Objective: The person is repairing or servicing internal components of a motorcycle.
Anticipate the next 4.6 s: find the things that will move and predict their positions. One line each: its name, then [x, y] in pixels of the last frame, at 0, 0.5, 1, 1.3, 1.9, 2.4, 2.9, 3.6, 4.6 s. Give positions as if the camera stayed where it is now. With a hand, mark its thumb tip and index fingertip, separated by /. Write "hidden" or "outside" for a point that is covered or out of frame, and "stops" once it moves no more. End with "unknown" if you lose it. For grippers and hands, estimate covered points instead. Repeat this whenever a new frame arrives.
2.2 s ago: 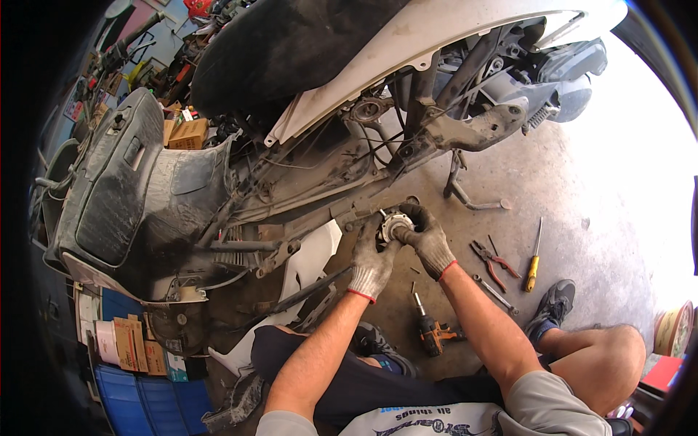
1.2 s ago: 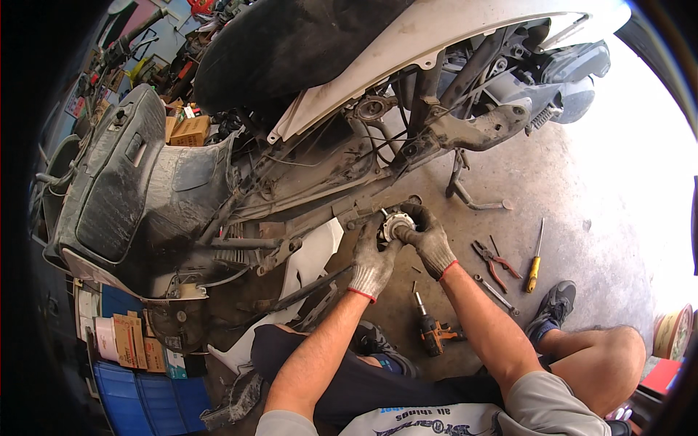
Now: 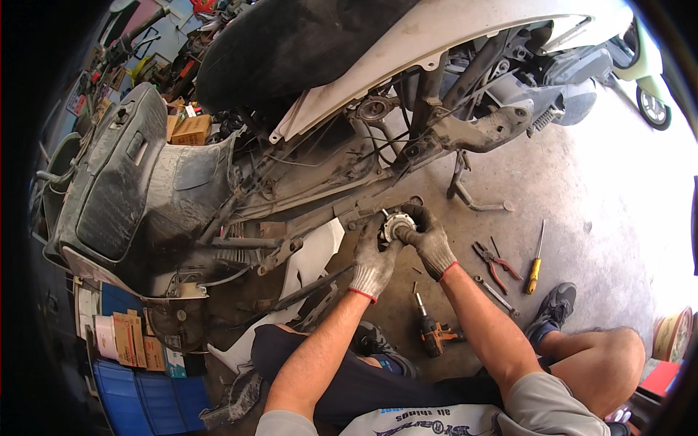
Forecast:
round silver metal pump housing: [398, 227] [395, 227] [397, 228] [396, 228] [390, 226] [392, 222] [399, 232] [401, 230] [415, 235]
left hand: [399, 242]/[382, 214] [397, 239]/[381, 213] [397, 239]/[385, 213] [390, 235]/[383, 216] [379, 229]/[373, 216] [393, 232]/[386, 210] [400, 241]/[400, 219] [398, 239]/[393, 217] [411, 245]/[399, 216]
right hand: [398, 229]/[405, 209] [404, 229]/[401, 210] [415, 221]/[403, 209] [409, 229]/[403, 211] [397, 237]/[396, 208] [402, 223]/[399, 205] [408, 220]/[407, 213] [412, 220]/[407, 210] [422, 221]/[417, 216]

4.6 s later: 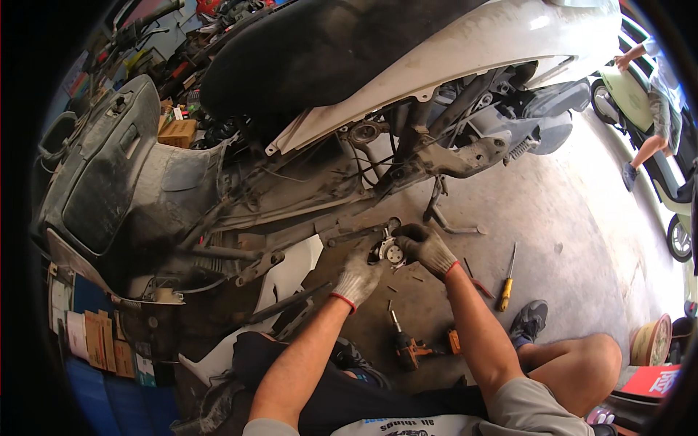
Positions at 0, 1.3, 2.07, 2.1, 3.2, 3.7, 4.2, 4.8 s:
round silver metal pump housing: [394, 253] [381, 250] [378, 249] [378, 249] [375, 263] stops
left hand: [390, 262]/[379, 235] [385, 257]/[382, 234] [375, 258]/[373, 236] [374, 258]/[372, 236] [368, 244]/[366, 241] [362, 245]/[363, 241] stops
right hand: [402, 240]/[397, 235] [391, 242]/[387, 234] [392, 241]/[385, 235] [392, 241]/[384, 235] [383, 252]/[378, 244] stops

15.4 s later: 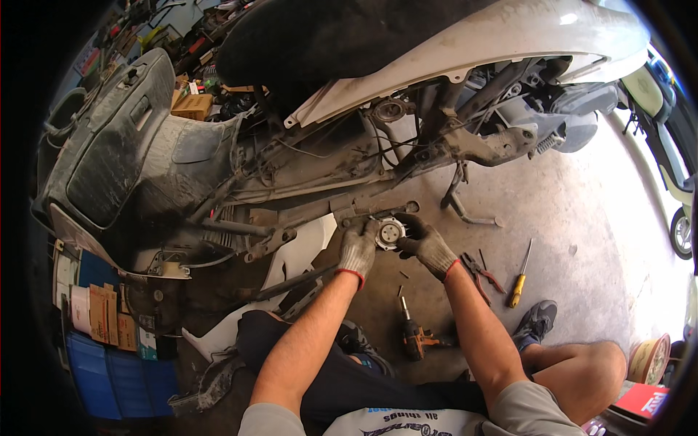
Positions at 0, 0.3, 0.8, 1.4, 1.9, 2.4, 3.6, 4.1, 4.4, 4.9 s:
round silver metal pump housing: [390, 233] [395, 226] [393, 226] [398, 225] [435, 238] [431, 294] stops
left hand: [373, 221]/[373, 220] [396, 233]/[393, 219] [397, 241]/[387, 217] [388, 227]/[389, 214] [384, 227]/[381, 224] [387, 228]/[378, 220] [400, 150]/[392, 118] [420, 152]/[405, 113] [404, 162]/[397, 127] [398, 154]/[390, 117]
right hand: [398, 242]/[396, 218] [404, 236]/[404, 212] [405, 232]/[404, 212] [408, 230]/[404, 212] [439, 238]/[440, 226] [429, 292]/[437, 283] [443, 268]/[445, 260] stops

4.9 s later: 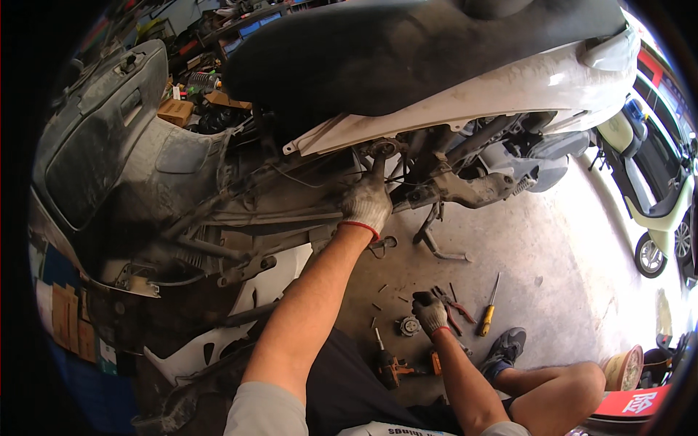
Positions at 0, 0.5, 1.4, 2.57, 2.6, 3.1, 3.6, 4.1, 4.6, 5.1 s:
left hand: [383, 191]/[378, 154] [384, 191]/[370, 161] [360, 195]/[358, 168] [344, 216]/[335, 191] [347, 216]/[337, 191] [342, 219]/[339, 191] [340, 223]/[330, 194] [331, 217]/[324, 193] [337, 218]/[330, 193] [336, 219]/[324, 195]
right hand: [417, 302]/[417, 295] [408, 297]/[409, 291] [365, 189]/[393, 163] [371, 161]/[366, 153] [376, 159]/[366, 153] [384, 168]/[385, 151] [344, 174]/[378, 149] [349, 192]/[376, 160] [366, 181]/[390, 148] [368, 184]/[395, 154]

